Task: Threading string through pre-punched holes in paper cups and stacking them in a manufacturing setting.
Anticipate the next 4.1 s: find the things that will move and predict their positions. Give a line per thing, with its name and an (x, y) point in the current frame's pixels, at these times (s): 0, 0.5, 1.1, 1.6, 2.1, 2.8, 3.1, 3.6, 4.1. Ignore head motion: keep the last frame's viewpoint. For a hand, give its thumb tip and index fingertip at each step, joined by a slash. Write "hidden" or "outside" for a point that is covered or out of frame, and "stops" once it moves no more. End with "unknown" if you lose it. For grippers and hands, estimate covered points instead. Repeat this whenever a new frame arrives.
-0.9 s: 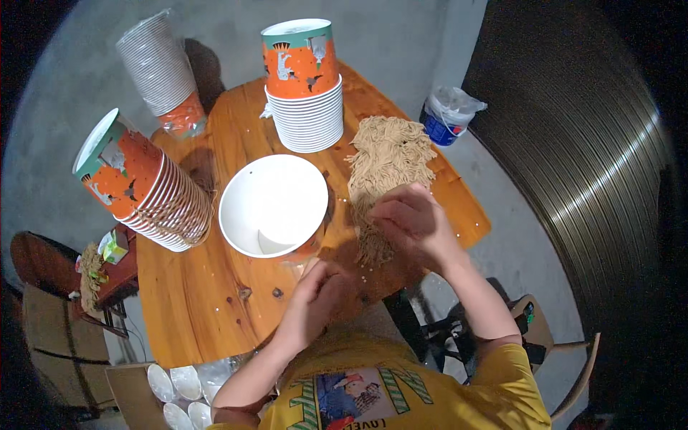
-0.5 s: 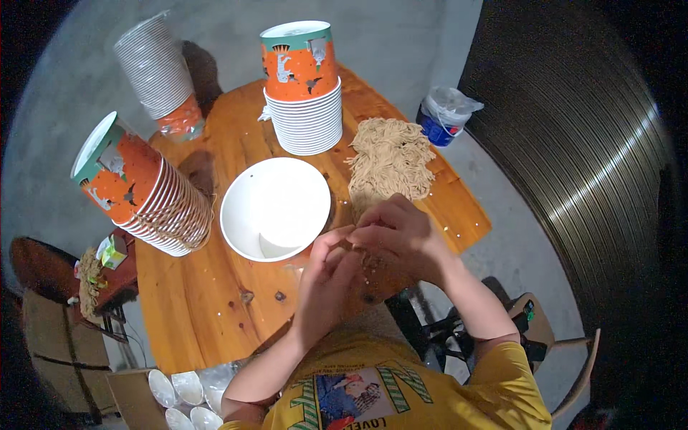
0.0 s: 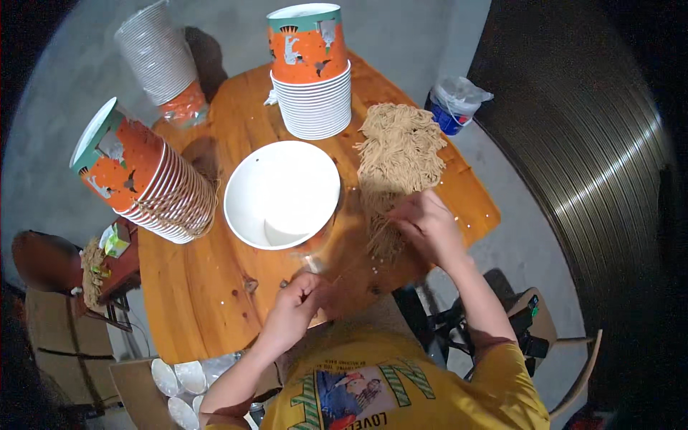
piece of tan string: (360, 254) (313, 280) (315, 277) (315, 275) (325, 247) (320, 244) (318, 234) (317, 212) (316, 210)
left hand: (323, 288)/(326, 291) (306, 277)/(305, 288) (311, 284)/(298, 280) (310, 283)/(299, 279) (294, 252)/(289, 239) (296, 241)/(293, 228) (309, 230)/(308, 230) (303, 210)/(299, 209) (315, 224)/(320, 206)
right hand: (402, 223)/(399, 216) (317, 292)/(313, 274) (324, 281)/(322, 273) (323, 278)/(324, 275) (317, 248)/(327, 245) (317, 239)/(324, 240) (318, 239)/(324, 240) (324, 216)/(330, 220) (321, 212)/(322, 213)

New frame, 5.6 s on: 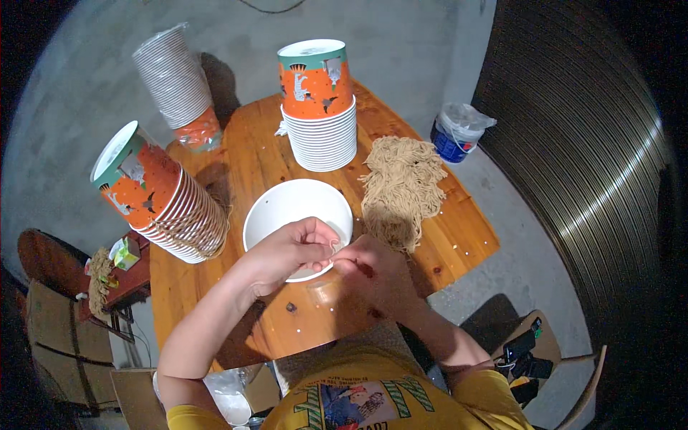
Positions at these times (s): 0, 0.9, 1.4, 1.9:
left hand: (332, 252)/(336, 244) (329, 257)/(330, 243) (326, 256)/(322, 253) (331, 255)/(325, 245)
right hand: (339, 266)/(342, 255) (341, 251)/(347, 252) stops

